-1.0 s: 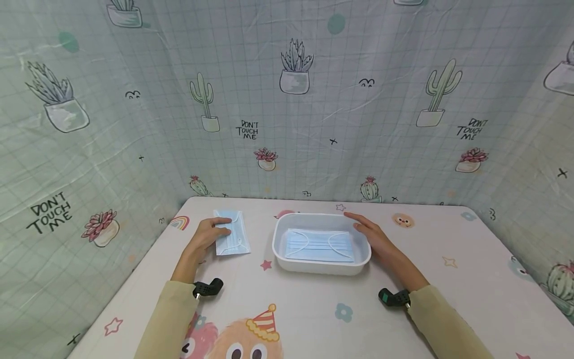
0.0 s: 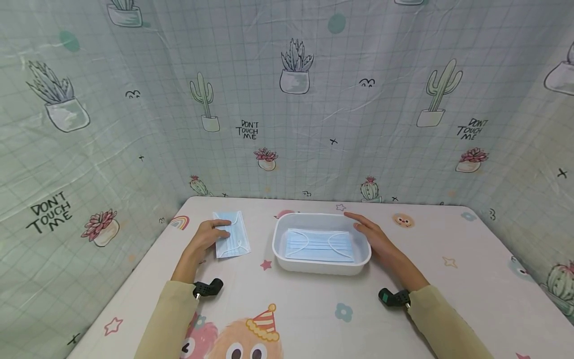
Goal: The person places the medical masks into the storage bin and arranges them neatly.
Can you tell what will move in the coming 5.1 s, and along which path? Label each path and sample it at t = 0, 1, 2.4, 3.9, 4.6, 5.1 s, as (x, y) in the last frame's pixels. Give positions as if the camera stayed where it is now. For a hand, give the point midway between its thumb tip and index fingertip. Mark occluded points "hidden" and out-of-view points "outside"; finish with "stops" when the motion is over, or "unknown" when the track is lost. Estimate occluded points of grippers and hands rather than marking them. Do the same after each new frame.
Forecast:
light blue medical mask: (231, 234) (231, 234) (229, 232) (227, 226) stops
left hand: (227, 231) (228, 230) (225, 229) (223, 220) stops

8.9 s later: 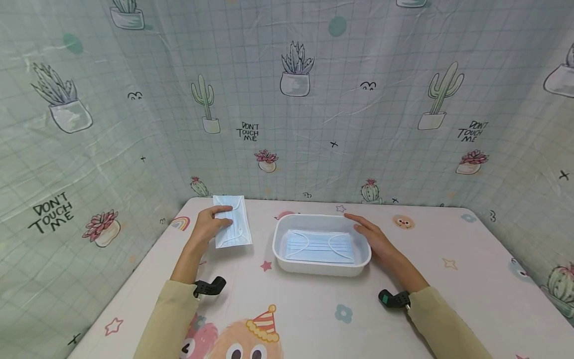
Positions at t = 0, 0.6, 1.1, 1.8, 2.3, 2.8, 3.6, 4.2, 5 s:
light blue medical mask: (231, 220) (232, 221) (236, 217) (245, 214) (254, 217) (273, 221) (307, 219) (320, 229) (324, 239)
left hand: (228, 215) (228, 215) (233, 212) (242, 210) (252, 211) (272, 215) (308, 214) (320, 225) (326, 237)

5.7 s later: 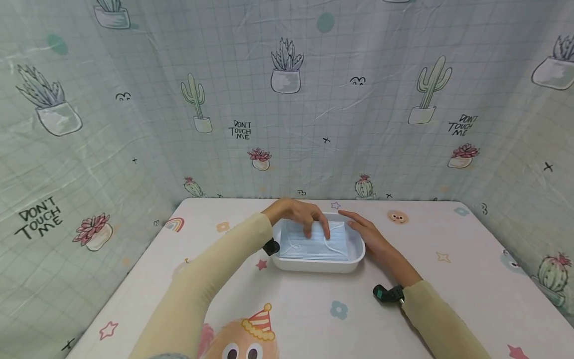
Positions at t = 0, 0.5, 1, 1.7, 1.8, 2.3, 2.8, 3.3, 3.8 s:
left hand: (317, 238) (319, 235) (313, 227) (310, 226) (310, 226) (309, 227) (310, 229) (299, 216) unknown

